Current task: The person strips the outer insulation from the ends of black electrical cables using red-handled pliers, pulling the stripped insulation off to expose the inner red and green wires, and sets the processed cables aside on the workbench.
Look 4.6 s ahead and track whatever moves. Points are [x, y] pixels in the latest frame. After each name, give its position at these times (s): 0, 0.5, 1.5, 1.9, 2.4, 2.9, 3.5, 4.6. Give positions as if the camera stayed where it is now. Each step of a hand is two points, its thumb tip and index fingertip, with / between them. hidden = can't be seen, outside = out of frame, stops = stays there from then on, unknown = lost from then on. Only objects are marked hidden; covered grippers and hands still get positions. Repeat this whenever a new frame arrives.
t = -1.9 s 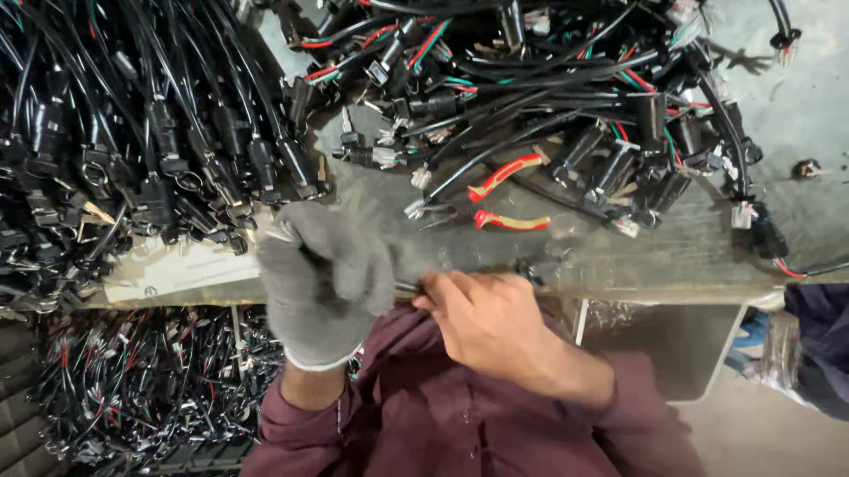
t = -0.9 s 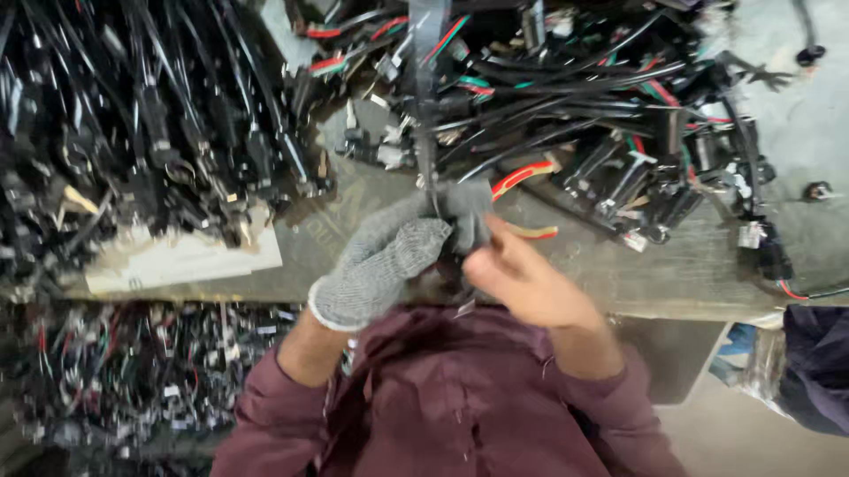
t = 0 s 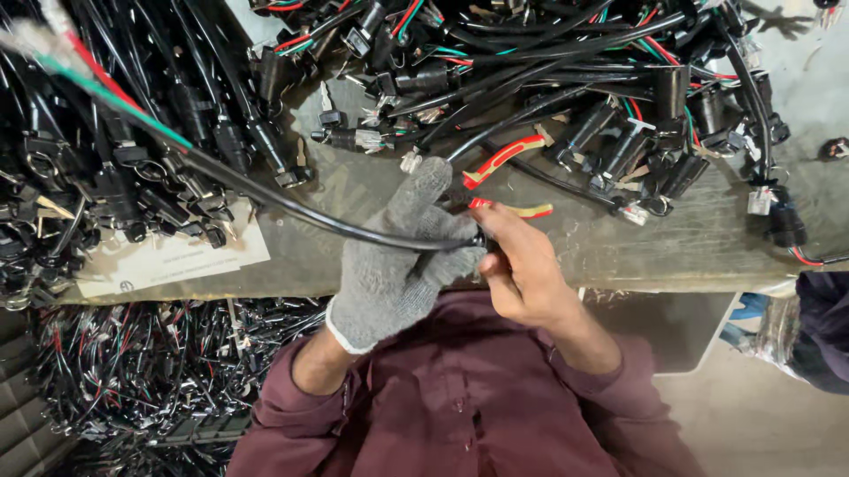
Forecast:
red and yellow handled pliers: [488, 183] [488, 183] [486, 201] [495, 234] [495, 242] [505, 255] [488, 258] [496, 192]
black cable with key switch: [358, 233] [424, 175] [448, 173] [528, 198] [502, 187] [527, 197] [542, 273] hidden
left hand: [459, 264]/[439, 200] [480, 270]/[491, 218] [412, 240]/[412, 209] [445, 284]/[435, 263] [469, 289]/[438, 209] [448, 280]/[446, 216] [475, 336]/[488, 249] [330, 145]/[242, 73]
right hand: [489, 256]/[480, 212] [483, 248]/[457, 224] [471, 227]/[500, 178] [475, 244]/[484, 230] [484, 248]/[492, 219] [491, 262]/[506, 231] [441, 260]/[472, 247] unknown

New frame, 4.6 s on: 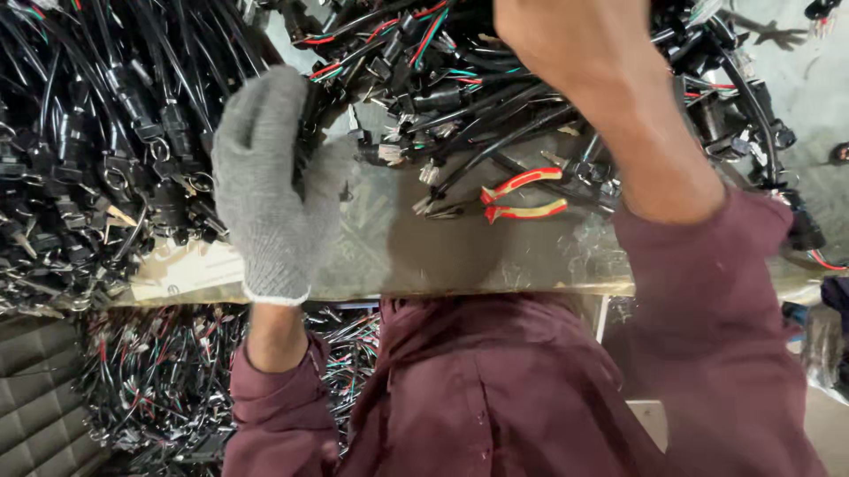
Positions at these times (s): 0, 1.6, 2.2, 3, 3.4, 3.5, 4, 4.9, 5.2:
red and yellow handled pliers: [499, 201] [499, 201] [499, 201] [499, 201] [499, 201] [499, 201] [499, 201] [570, 212] [505, 235]
black cable with key switch: hidden [582, 317] [428, 195] [374, 235] [439, 168] [443, 178] [409, 278] [529, 182] [540, 208]
left hand: [357, 153]/[286, 93] [547, 351]/[558, 312] [443, 254]/[459, 221] [479, 262]/[465, 231] [479, 247]/[448, 192] [488, 260]/[481, 207] [489, 305]/[500, 279] [455, 276]/[466, 243] [458, 298]/[454, 278]

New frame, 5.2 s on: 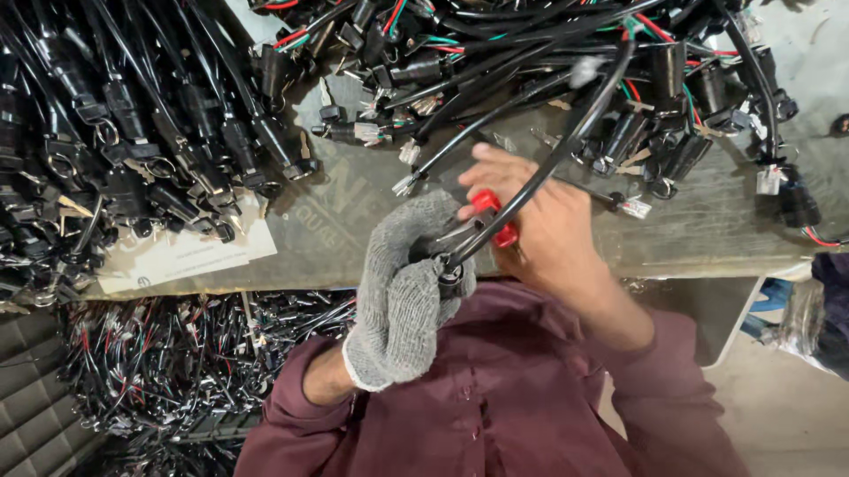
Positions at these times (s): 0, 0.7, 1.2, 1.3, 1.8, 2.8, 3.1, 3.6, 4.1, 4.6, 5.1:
red and yellow handled pliers: [491, 221] [496, 226] [510, 246] [510, 248] [498, 253] [503, 252] [497, 256] [453, 215] [480, 186] stops
black cable with key switch: [528, 189] [524, 169] [532, 180] [526, 176] [534, 173] [528, 220] [534, 255] [363, 236] hidden hidden hidden
black cable with key switch: hidden hidden hidden hidden hidden hidden hidden hidden hidden [575, 208] [380, 325]
left hand: [443, 287]/[438, 267] [470, 272]/[439, 196] [459, 268]/[448, 219] [452, 268]/[448, 219] [442, 273]/[446, 227] [475, 288]/[475, 205] [460, 326]/[472, 245] [299, 282]/[313, 210] [346, 165]/[267, 74] [451, 299]/[462, 266] [351, 291]/[395, 261]
right hand: [475, 214]/[478, 189] [488, 237]/[486, 201] [495, 259]/[511, 223] [493, 261]/[512, 228] [482, 266]/[500, 234] [479, 244]/[491, 229] [461, 255]/[471, 235] [450, 234]/[454, 182] outside [568, 249]/[511, 265] [422, 345]/[411, 322]

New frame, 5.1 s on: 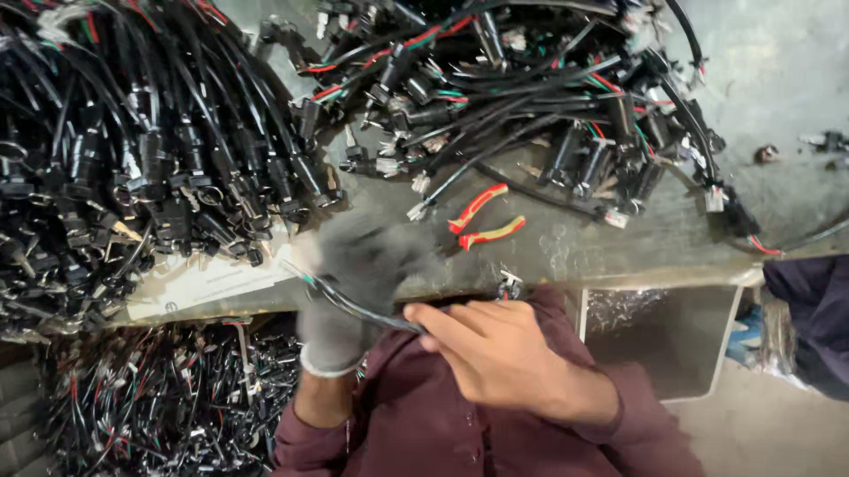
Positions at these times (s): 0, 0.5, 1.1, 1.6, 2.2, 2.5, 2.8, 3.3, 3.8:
red and yellow handled pliers: [470, 227] [470, 227] [470, 227] [470, 227] [470, 227] [470, 227] [470, 227] [470, 227] [540, 236]
black cable with key switch: [405, 325] [508, 314] [440, 168] [376, 253] [416, 172] [424, 189] [409, 278] [411, 166] [496, 207]
left hand: [396, 273]/[428, 251] [520, 329]/[526, 312] [433, 237]/[458, 212] [460, 264]/[444, 236] [474, 250]/[466, 218] [489, 258]/[491, 204] [477, 322]/[479, 296] [427, 245]/[425, 211] [444, 280]/[454, 247]
right hand: [441, 343]/[432, 319] [599, 219]/[528, 257] [497, 231]/[493, 188] [482, 260]/[472, 227] [486, 243]/[469, 226] [486, 246]/[466, 234] [493, 314]/[451, 273] [447, 269]/[469, 214] [480, 255]/[481, 231]

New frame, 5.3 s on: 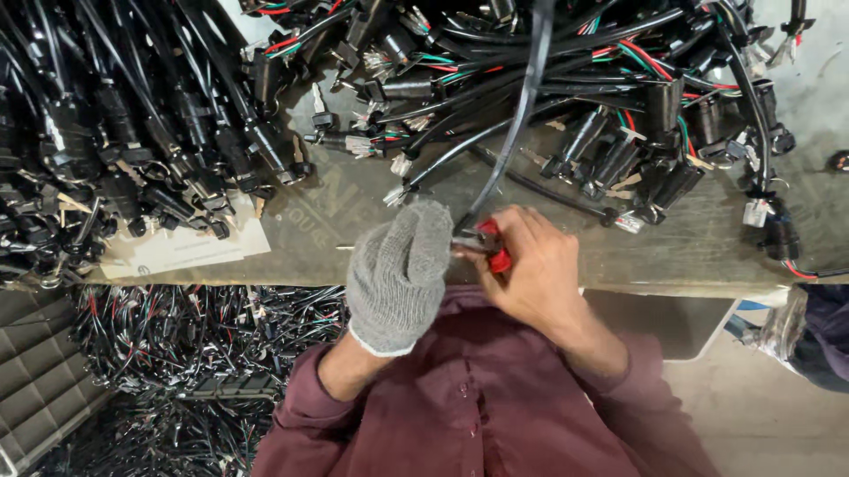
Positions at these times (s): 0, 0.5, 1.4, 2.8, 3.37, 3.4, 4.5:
red and yellow handled pliers: [491, 245] [522, 231] [468, 189] stops
black cable with key switch: [501, 166] [544, 189] hidden hidden hidden hidden hidden
black cable with key switch: hidden hidden outside [430, 329] [533, 388] [523, 381] [338, 220]
left hand: [441, 258]/[441, 207] [487, 290]/[485, 206] [327, 152]/[288, 83] [412, 277]/[475, 259] [539, 387]/[532, 325] [549, 397]/[540, 330] [450, 258]/[428, 216]
right hand: [468, 257]/[491, 228] [481, 236]/[490, 210] outside [433, 355]/[430, 334] [630, 461]/[568, 441] outside/[600, 463] [472, 244]/[465, 204]

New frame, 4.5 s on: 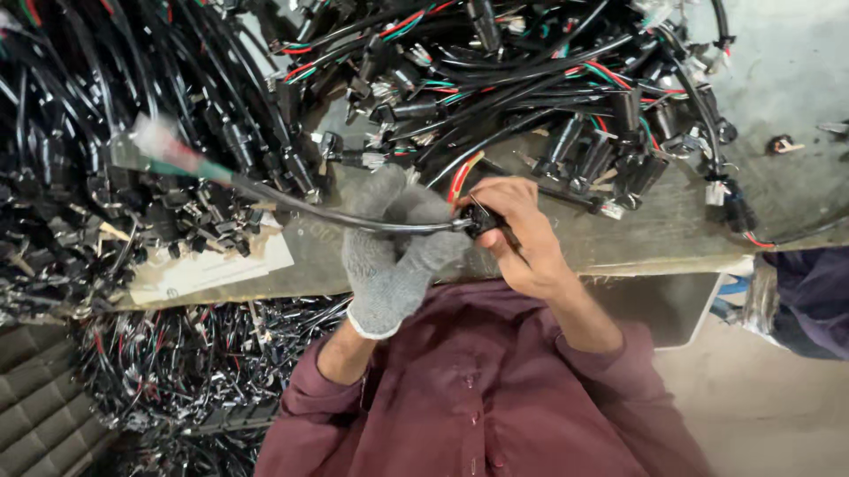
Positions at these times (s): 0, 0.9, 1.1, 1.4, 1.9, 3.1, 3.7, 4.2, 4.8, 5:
red and yellow handled pliers: [464, 183] [464, 183] [464, 183] [464, 183] [464, 183] [532, 231] [483, 236] [490, 243] [487, 257] [480, 246]
black cable with key switch: [365, 224] [392, 157] [390, 155] [411, 158] [391, 242] [488, 187] [506, 188] [504, 182] [511, 184] [538, 235]
left hand: [465, 247]/[443, 214] [471, 228]/[430, 166] [468, 231]/[432, 169] [468, 226]/[433, 177] [472, 296]/[479, 266] [438, 280]/[440, 227] [459, 285]/[449, 197] [467, 274]/[440, 217] [455, 273]/[450, 214] [477, 313]/[490, 238]
right hand: [481, 237]/[473, 201] [478, 225]/[473, 194] [475, 237]/[474, 205] [474, 228]/[465, 225] [476, 277]/[437, 250] [496, 246]/[490, 226] [468, 242]/[476, 217] [481, 257]/[483, 214] [468, 266]/[487, 237] [457, 256]/[470, 236]

